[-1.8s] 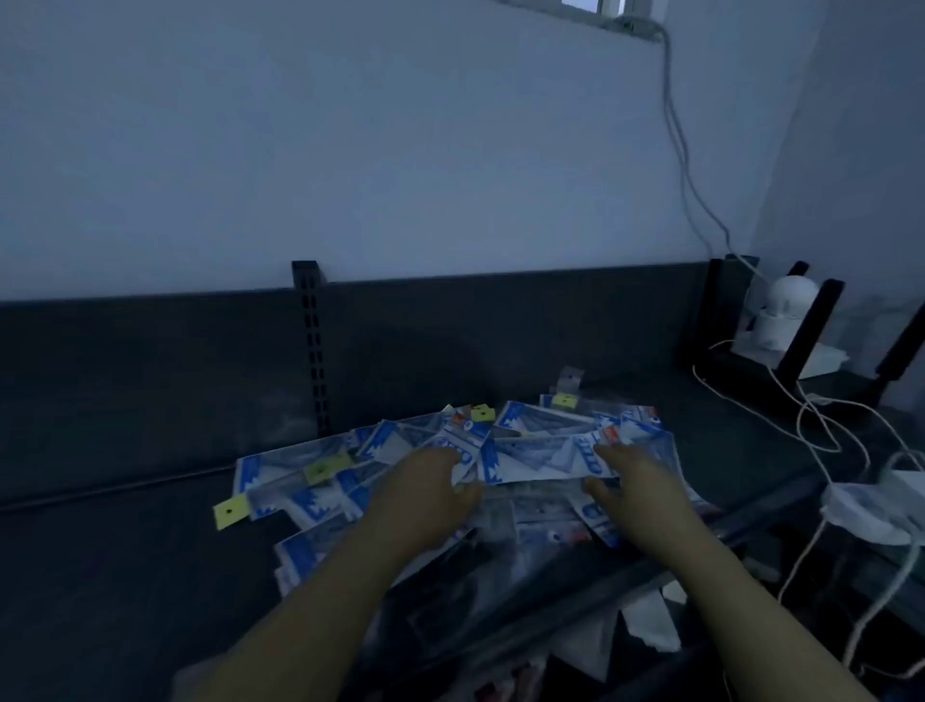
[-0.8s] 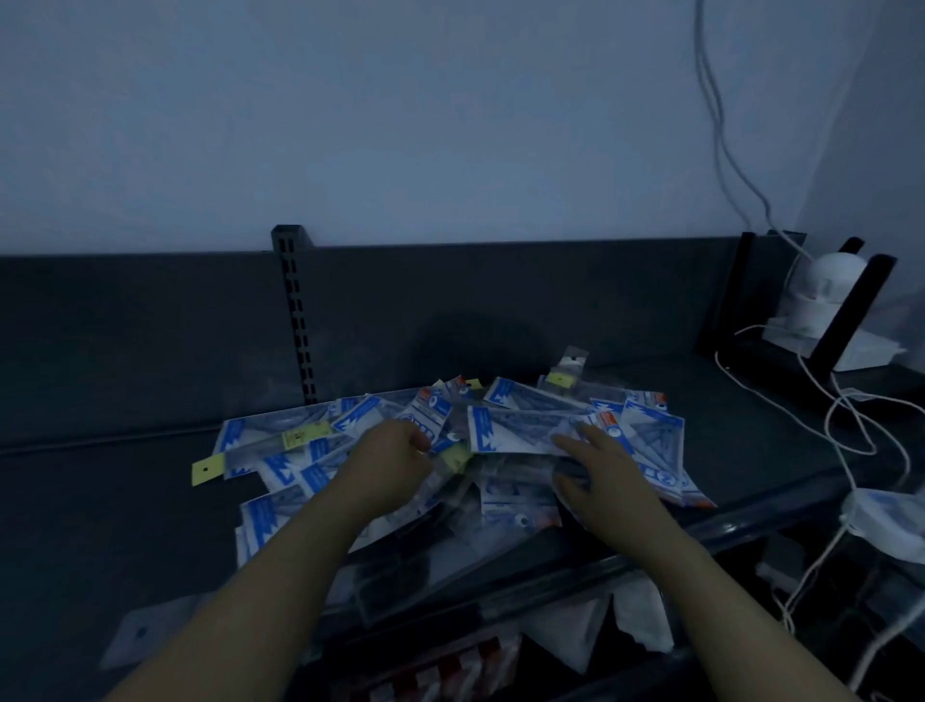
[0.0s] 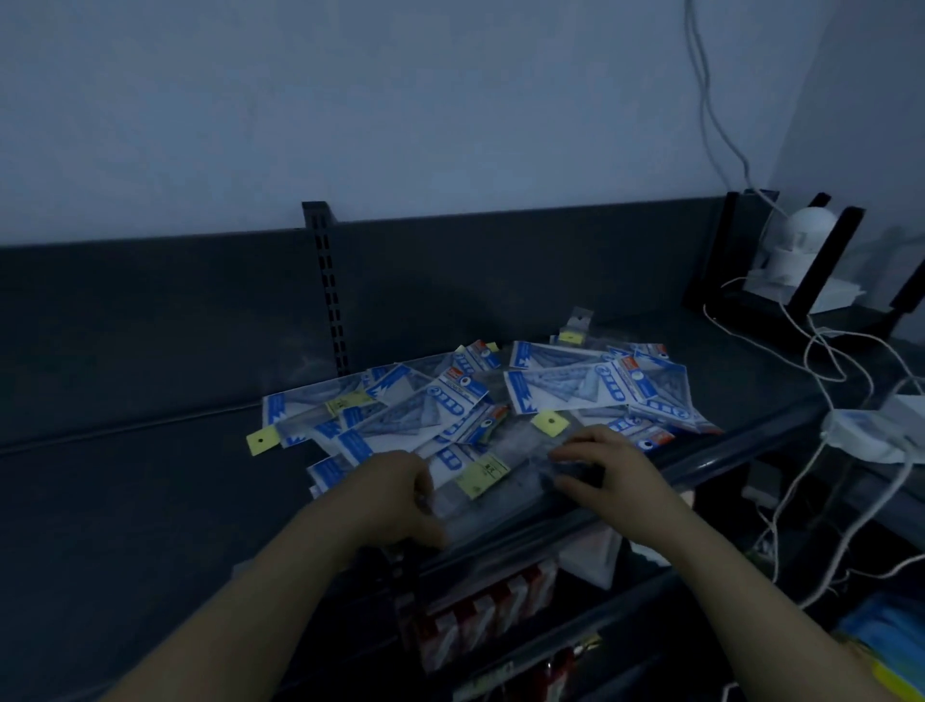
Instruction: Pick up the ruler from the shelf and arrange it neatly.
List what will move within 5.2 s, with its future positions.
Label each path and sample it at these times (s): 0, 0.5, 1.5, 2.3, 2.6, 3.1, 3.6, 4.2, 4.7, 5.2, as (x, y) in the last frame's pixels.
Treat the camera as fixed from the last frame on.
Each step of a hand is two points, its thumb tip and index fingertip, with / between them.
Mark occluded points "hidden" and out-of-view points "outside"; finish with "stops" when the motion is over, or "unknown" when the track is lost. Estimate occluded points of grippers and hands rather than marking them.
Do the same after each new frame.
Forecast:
long clear rulers with yellow label: (470, 482) (423, 472) (403, 431) outside outside outside hidden hidden hidden hidden
short clear ruler: (506, 507) (470, 519) (458, 458) (128, 479) outside outside outside outside outside hidden
left hand: (452, 542)/(430, 499) (409, 507)/(406, 462) (398, 475)/(396, 447) (45, 569)/(35, 537) outside outside outside unknown
right hand: (554, 479)/(546, 455) (532, 480)/(522, 455) (507, 432)/(515, 399) (147, 475)/(154, 470) outside outside outside outside outside outside

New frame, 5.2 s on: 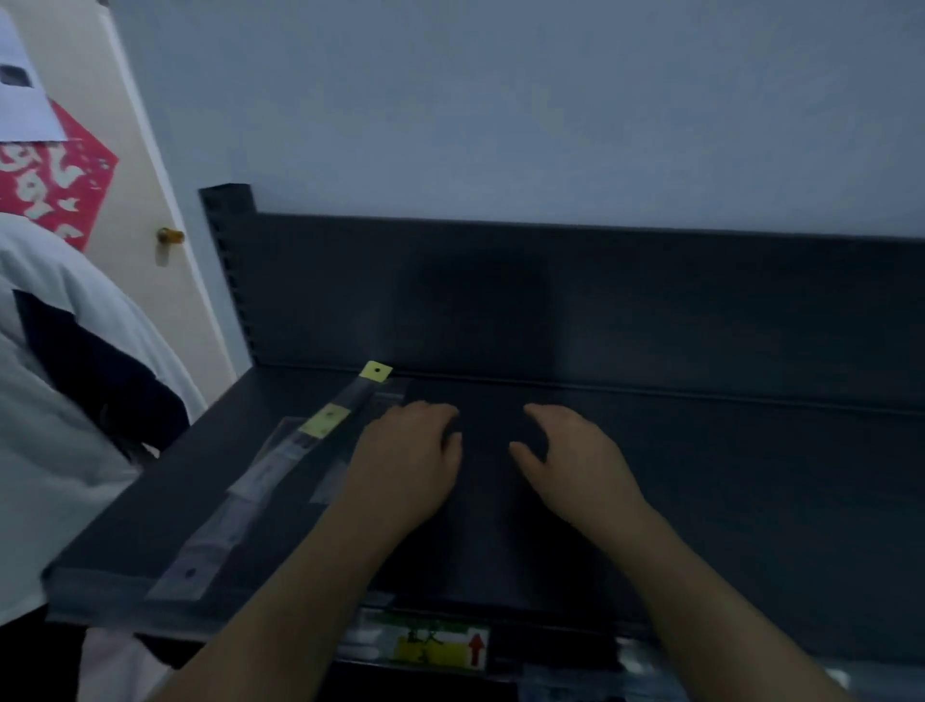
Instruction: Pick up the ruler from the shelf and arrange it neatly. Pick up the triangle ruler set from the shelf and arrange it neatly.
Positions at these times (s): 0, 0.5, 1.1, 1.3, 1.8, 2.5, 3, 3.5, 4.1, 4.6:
left hand: (463, 422)/(460, 392) (859, 487)/(834, 447) outside outside outside outside outside outside outside outside
right hand: (510, 435)/(524, 392) (908, 532)/(901, 490) outside outside outside outside outside outside outside outside

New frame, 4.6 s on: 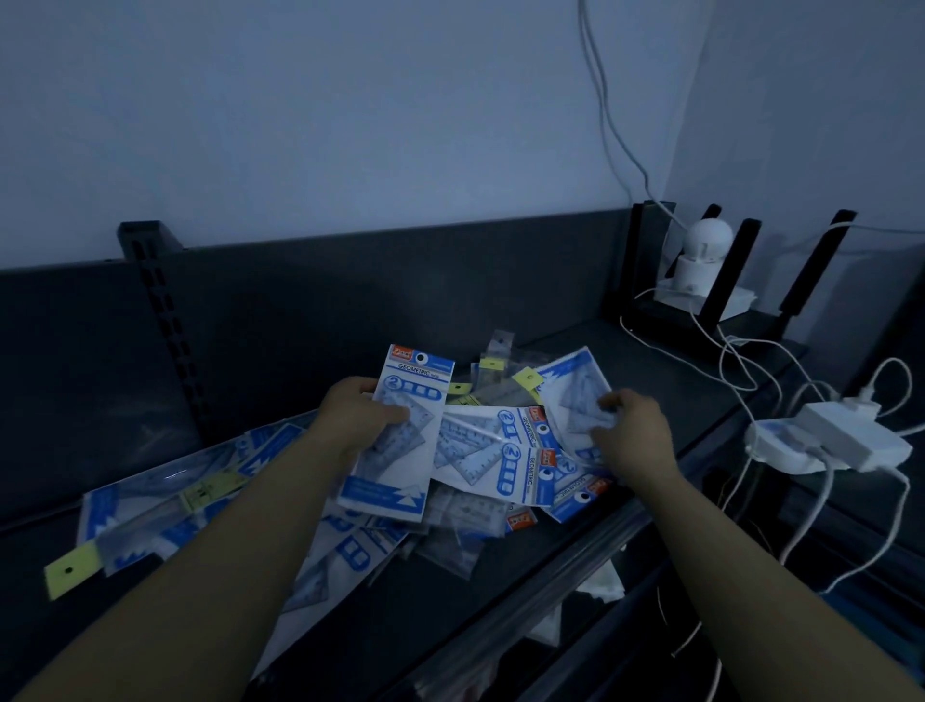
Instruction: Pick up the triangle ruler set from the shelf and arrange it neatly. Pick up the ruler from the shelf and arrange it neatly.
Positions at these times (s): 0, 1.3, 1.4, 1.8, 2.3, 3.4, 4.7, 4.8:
blue and white triangle ruler set: (488, 459) (368, 450) (324, 458) outside outside outside stops
blue and white triangle ruler set: (397, 431) (275, 461) (214, 486) outside hidden hidden hidden hidden
blue and white triangle ruler set: (581, 407) (396, 426) (348, 437) outside outside outside hidden hidden
left hand: (411, 415)/(396, 397) (281, 441)/(282, 415) (221, 455)/(223, 429) outside unknown
right hand: (593, 429)/(597, 407) (384, 420)/(395, 378) (335, 427)/(349, 381) outside outside outside (426, 521)/(436, 501) (461, 497)/(472, 480)

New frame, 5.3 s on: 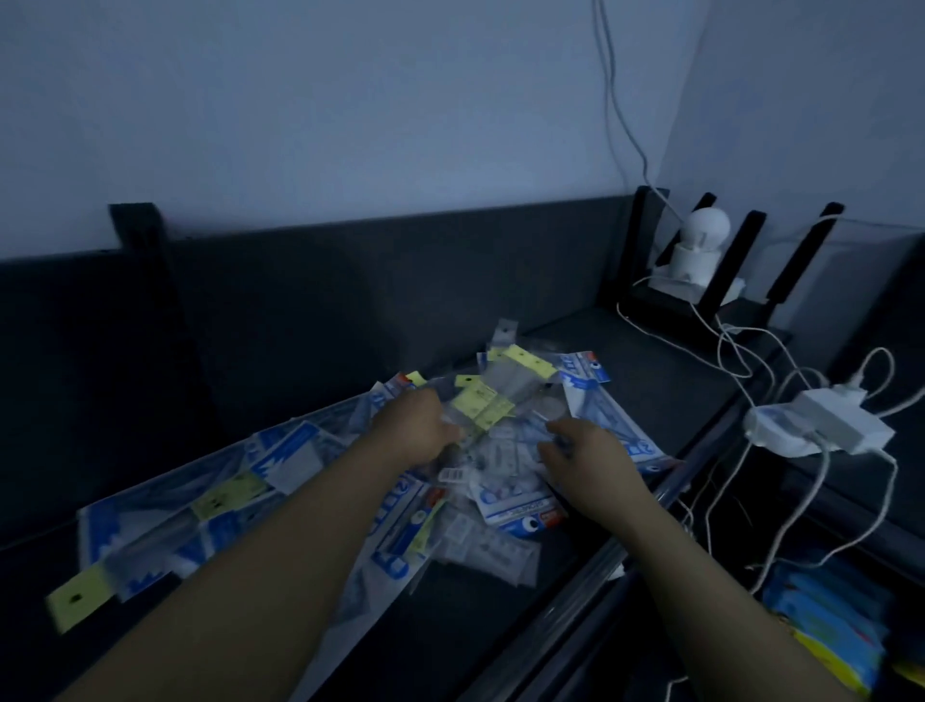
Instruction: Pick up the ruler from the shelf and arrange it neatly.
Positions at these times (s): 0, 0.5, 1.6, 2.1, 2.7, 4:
bunch of clear rulers with yellow tags: (488, 397) (473, 380) (435, 391) (444, 361) (244, 449) hidden
left hand: (457, 425)/(433, 432) (470, 430)/(433, 410) (409, 429)/(406, 428) (390, 402)/(386, 406) (181, 548)/(203, 519) unknown
right hand: (543, 444)/(547, 426) (519, 420)/(522, 431) (427, 421)/(471, 422) (462, 378)/(478, 405) (277, 486)/(307, 504) unknown

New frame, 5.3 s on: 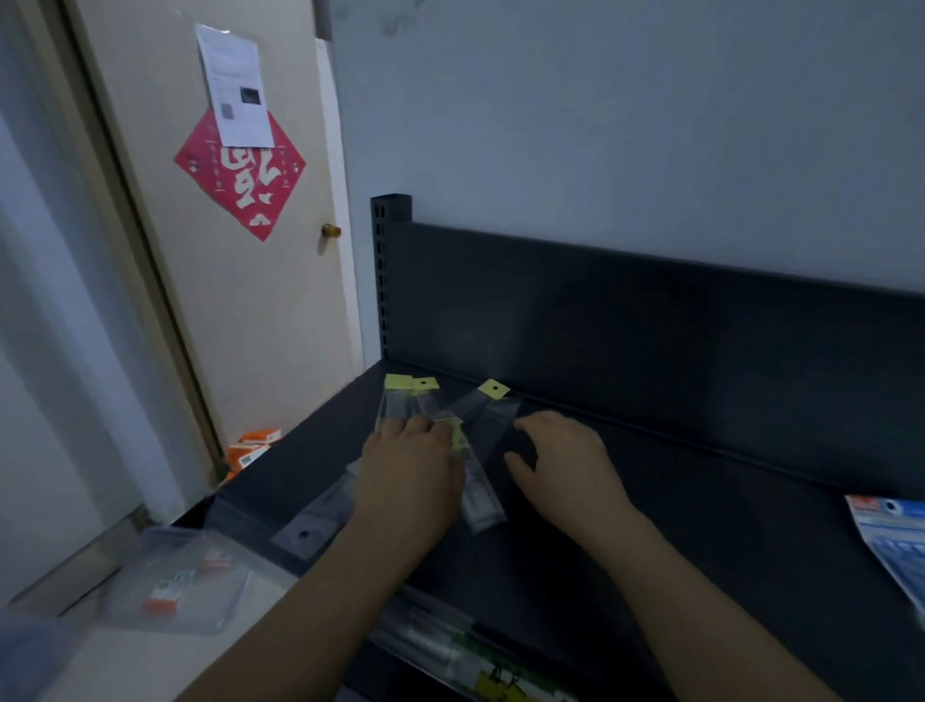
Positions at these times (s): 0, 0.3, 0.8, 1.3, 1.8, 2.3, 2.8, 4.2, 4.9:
bunch of clear rulers with yellow tags: (434, 441) (406, 440) (406, 440) hidden hidden hidden hidden hidden hidden
left hand: (461, 441)/(452, 423) (594, 467)/(579, 432) outside outside outside outside outside outside unknown
right hand: (505, 446)/(511, 427) (626, 475)/(630, 428) outside outside outside outside unknown

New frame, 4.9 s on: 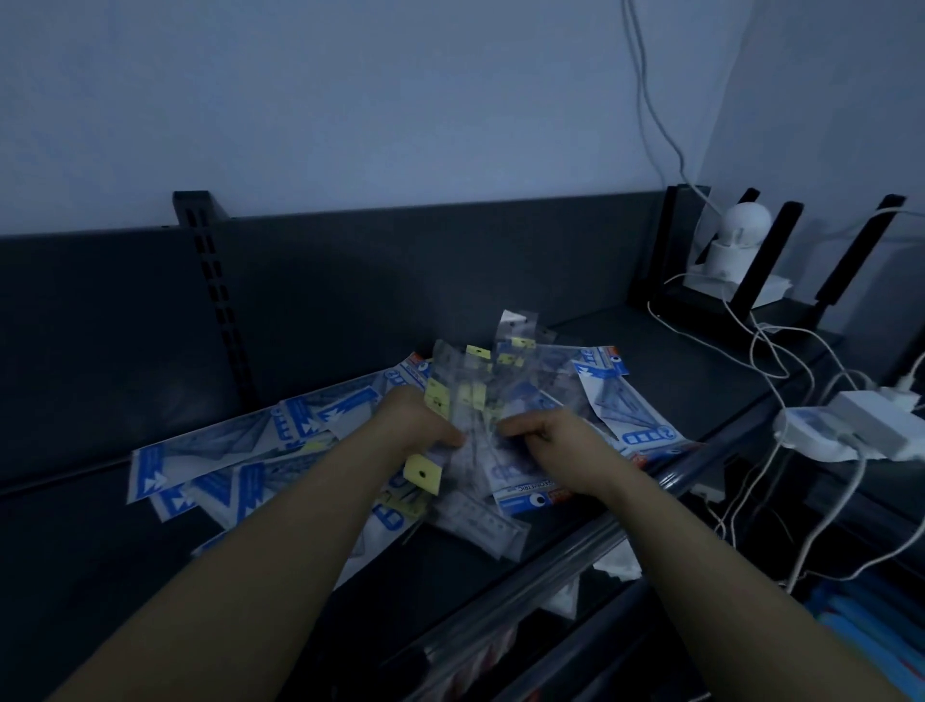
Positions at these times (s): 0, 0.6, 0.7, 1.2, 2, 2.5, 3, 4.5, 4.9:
bundle of clear sleeved rulers: (441, 415) (422, 412) (423, 413) (421, 415) (426, 415) (444, 402) (425, 405) outside hidden
left hand: (467, 440)/(446, 426) (428, 423)/(414, 427) (427, 422)/(413, 427) (429, 422)/(414, 426) (429, 419)/(420, 425) (448, 423)/(430, 410) (425, 427)/(411, 410) outside unknown
right hand: (535, 431)/(499, 433) (494, 394)/(499, 378) (499, 396)/(498, 377) (480, 403)/(494, 371) (510, 400)/(492, 389) (524, 405)/(492, 399) (457, 374)/(474, 363) outside unknown

